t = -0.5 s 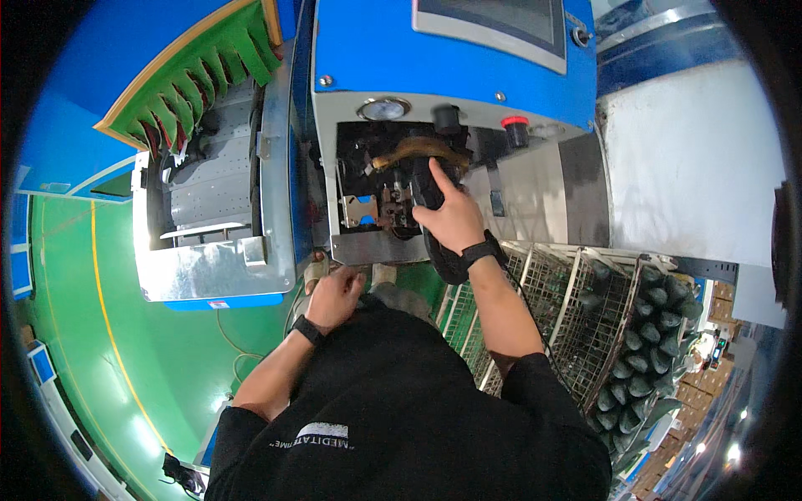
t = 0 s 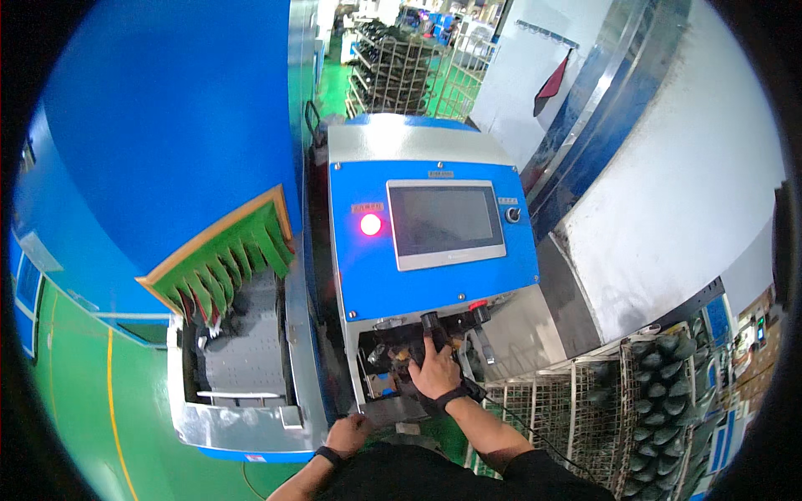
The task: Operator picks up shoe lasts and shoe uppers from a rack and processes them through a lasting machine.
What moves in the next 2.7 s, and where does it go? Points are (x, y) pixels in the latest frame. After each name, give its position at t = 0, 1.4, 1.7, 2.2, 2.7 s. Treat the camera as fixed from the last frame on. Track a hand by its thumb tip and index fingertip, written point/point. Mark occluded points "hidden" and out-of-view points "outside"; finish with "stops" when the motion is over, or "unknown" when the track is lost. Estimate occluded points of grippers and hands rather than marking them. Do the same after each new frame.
black sneaker with white stripes: (437, 351) (440, 439) (441, 437) (291, 426) (208, 419)
dark green shoe last: hidden (589, 441) (583, 414) hidden hidden
left hand: (367, 426)/(363, 427) (430, 436)/(425, 431) (428, 430)/(424, 427) (259, 442)/(256, 440) (232, 417)/(211, 396)
right hand: (410, 365)/(427, 336) (575, 447)/(594, 445) (577, 417)/(587, 424) (600, 384)/(599, 384) (354, 309)/(371, 290)

